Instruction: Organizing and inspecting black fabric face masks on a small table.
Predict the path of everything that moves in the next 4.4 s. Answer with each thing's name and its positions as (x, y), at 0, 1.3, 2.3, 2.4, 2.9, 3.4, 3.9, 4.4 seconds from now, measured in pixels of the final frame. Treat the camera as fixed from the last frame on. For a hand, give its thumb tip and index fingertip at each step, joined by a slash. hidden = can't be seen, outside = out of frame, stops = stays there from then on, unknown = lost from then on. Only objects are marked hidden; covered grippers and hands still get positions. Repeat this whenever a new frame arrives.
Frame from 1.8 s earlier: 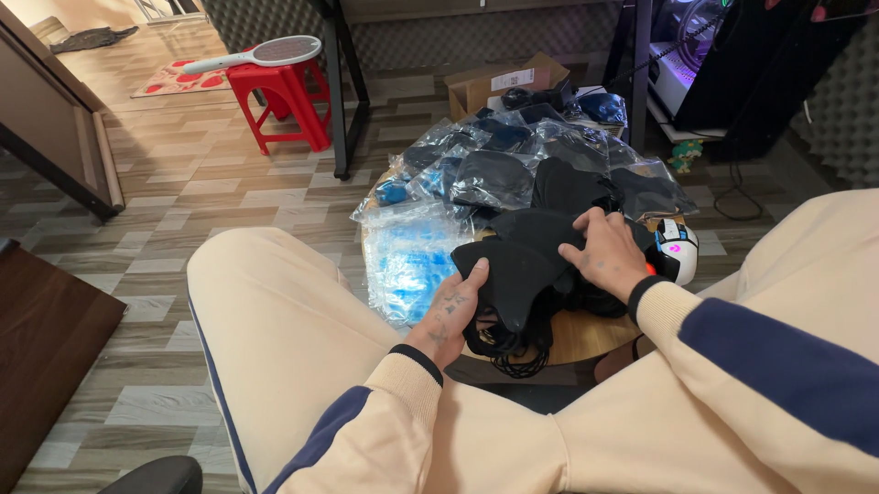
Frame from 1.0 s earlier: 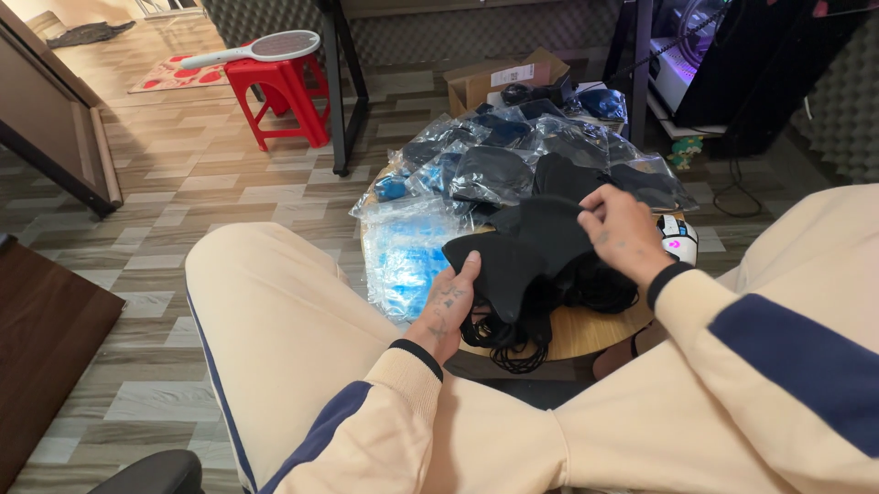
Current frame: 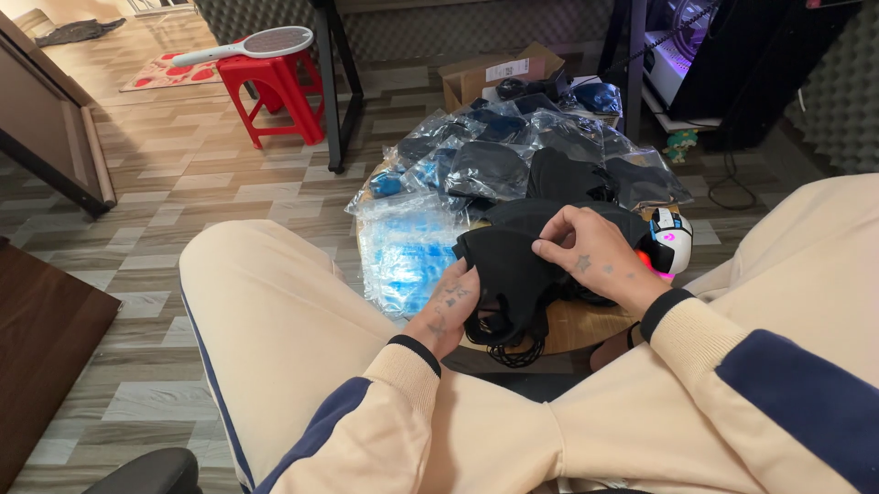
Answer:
stack of black face masks: (505, 279) (525, 267) (550, 242) (548, 243) (548, 244) (549, 242) (563, 198) (565, 209)
clear plastic bag: (408, 251) (408, 251) (418, 251) (416, 251) (416, 248) (418, 237) (495, 266) (515, 271)
left hand: (499, 244)/(485, 250) (479, 207)/(506, 209) (413, 262)/(387, 251) (388, 299)/(399, 268) (371, 285)/(393, 257) (415, 211)/(411, 210) (497, 237)/(485, 230) (525, 250)/(509, 241)
right hand: (537, 250)/(543, 242) (544, 242)/(531, 257) (552, 231)/(573, 220) (555, 236)/(563, 224) (557, 236)/(580, 225) (551, 231)/(573, 220) (573, 192)/(578, 169) (578, 208)/(577, 198)

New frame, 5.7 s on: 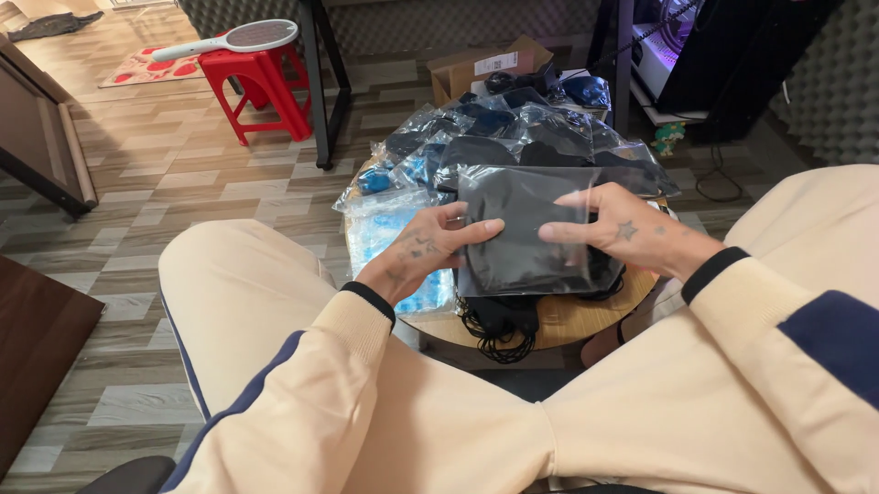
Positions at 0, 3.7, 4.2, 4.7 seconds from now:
left hand: (490, 227)/(484, 217) (497, 256)/(496, 258) (499, 259)/(496, 261) (494, 266)/(492, 267)

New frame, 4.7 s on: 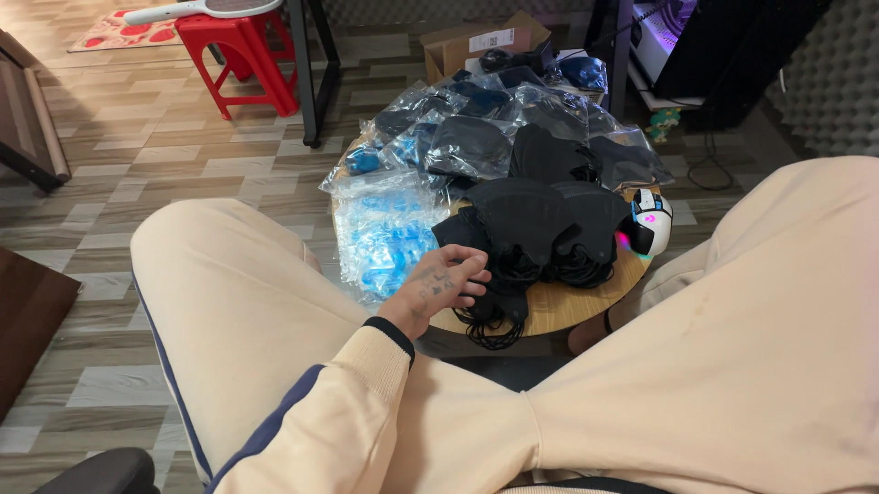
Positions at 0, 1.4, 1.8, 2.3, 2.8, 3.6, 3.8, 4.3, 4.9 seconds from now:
bunch of black face masks: hidden hidden (530, 223) (504, 257) (477, 254) (475, 253) (473, 253) (471, 253) (464, 242)
black face mask: hidden hidden hidden hidden hidden (517, 207) (517, 210) (525, 214) (548, 230)
left hand: (485, 255)/(483, 255) (476, 262)/(482, 260) (483, 223)/(472, 228) (513, 246)/(508, 248) (457, 251)/(443, 257) (453, 249)/(438, 255) (454, 250)/(436, 256) (460, 244)/(444, 244) (451, 234)/(436, 244)

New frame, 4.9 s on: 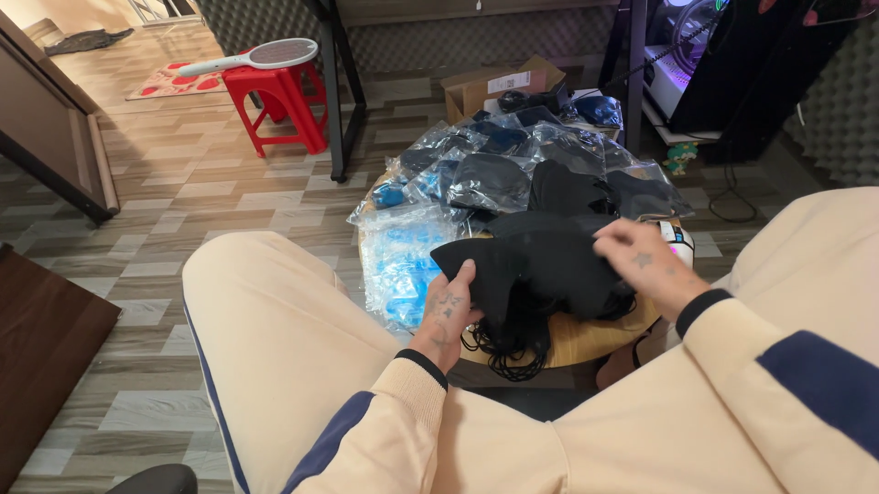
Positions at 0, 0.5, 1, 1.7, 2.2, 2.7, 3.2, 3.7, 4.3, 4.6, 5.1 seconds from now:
bunch of black face masks: (483, 272) (518, 287) (524, 292) (529, 284) (532, 284) (530, 290) (499, 285) (494, 281) (492, 283) stops
black face mask: (566, 261) (526, 275) hidden hidden hidden hidden hidden hidden hidden hidden hidden
black face mask: hidden hidden hidden hidden hidden hidden hidden hidden (529, 237) (534, 242) (562, 233)
left hand: (471, 263)/(456, 274) (492, 238)/(503, 263) (506, 247)/(494, 272) (485, 239)/(504, 236) (492, 236)/(516, 235) (535, 267)/(533, 270) (483, 268)/(469, 280) (475, 266)/(462, 274) (476, 265)/(463, 272) (479, 264)/(466, 269) (468, 262)/(456, 270)
right hand: (595, 244)/(590, 236) (550, 276)/(552, 269) (544, 266)/(538, 258) (550, 265)/(533, 273) (550, 262)/(533, 278) (553, 258)/(538, 270) (561, 274)/(550, 273) (555, 270)/(547, 266) (547, 268)/(542, 264) (566, 236)/(568, 221) (596, 211)/(595, 203)

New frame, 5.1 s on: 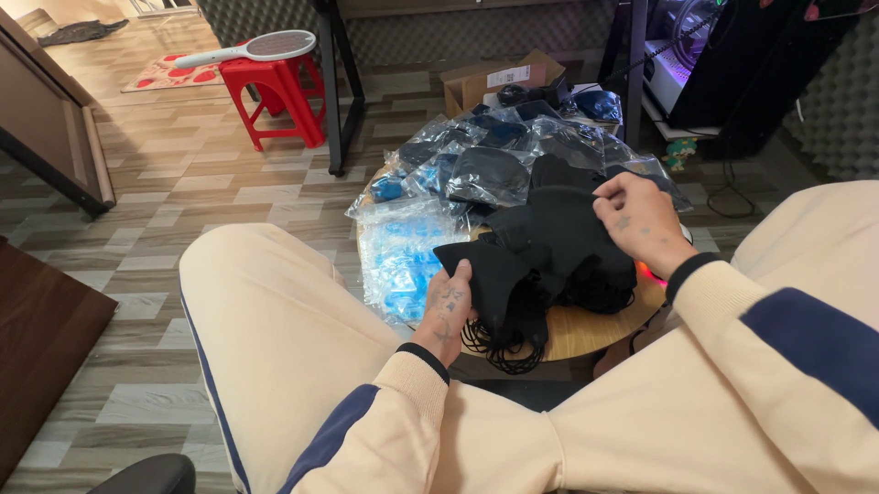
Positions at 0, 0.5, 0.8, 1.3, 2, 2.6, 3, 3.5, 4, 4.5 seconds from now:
bunch of black face masks: (486, 274) (509, 284) (517, 285) (521, 287) (525, 277) (525, 285) (502, 280) (492, 278) stops
black face mask: (563, 228) (523, 273) (524, 274) hidden hidden hidden hidden hidden hidden hidden
left hand: (468, 256)/(456, 264) (502, 246)/(490, 257) (516, 254)/(511, 262) (507, 242)/(494, 267) (487, 228)/(507, 226) (525, 250)/(519, 267) (485, 253)/(474, 272) (472, 254)/(462, 270) stops
right hand: (597, 205)/(596, 198) (542, 258)/(541, 248) (542, 264)/(546, 256) (540, 263)/(538, 260) (544, 262)/(530, 274) (544, 263)/(533, 271) (553, 268)/(548, 266) (549, 259)/(546, 253) (547, 258)/(545, 249) (569, 229)/(564, 220)

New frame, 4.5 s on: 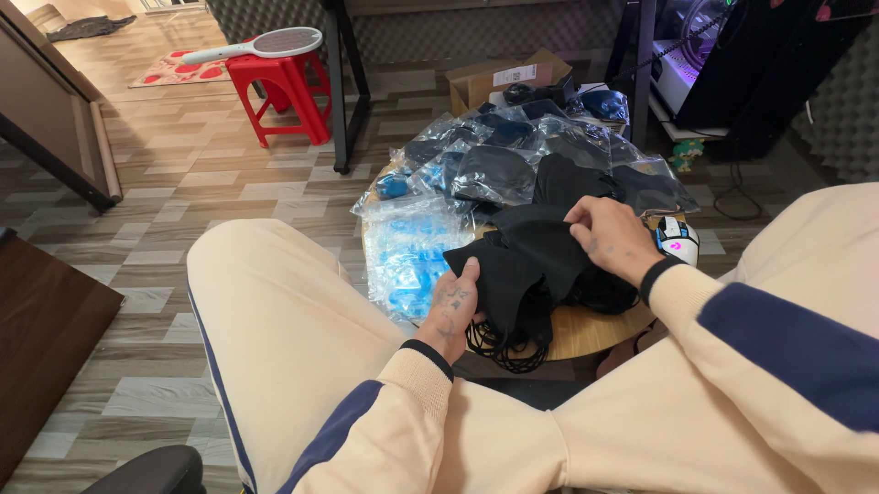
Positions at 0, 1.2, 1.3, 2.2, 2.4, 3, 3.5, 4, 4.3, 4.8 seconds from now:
bunch of black face masks: (497, 277) (526, 292) (529, 293) (532, 281) (532, 280) (508, 278) (503, 279) (502, 279) (501, 278) (488, 267)
black face mask: (541, 239) (535, 281) (535, 282) hidden hidden hidden hidden hidden hidden hidden
black face mask: hidden hidden hidden hidden hidden hidden hidden (535, 232) (542, 238) (580, 249)
left hand: (478, 254)/(467, 267) (519, 252)/(522, 267) (510, 242)/(520, 264) (495, 227)/(521, 219) (494, 226)/(521, 224) (492, 258)/(468, 272) (485, 257)/(464, 271) (485, 256)/(464, 271) (485, 256)/(466, 268) (472, 251)/(458, 258)
right hand: (576, 229)/(570, 220) (552, 271)/(554, 265) (552, 270)/(555, 264) (557, 260)/(540, 268) (557, 260)/(542, 268) (563, 268)/(556, 262) (565, 269)/(561, 260) (568, 264)/(568, 254) (577, 237)/(576, 225) (617, 228)/(612, 222)

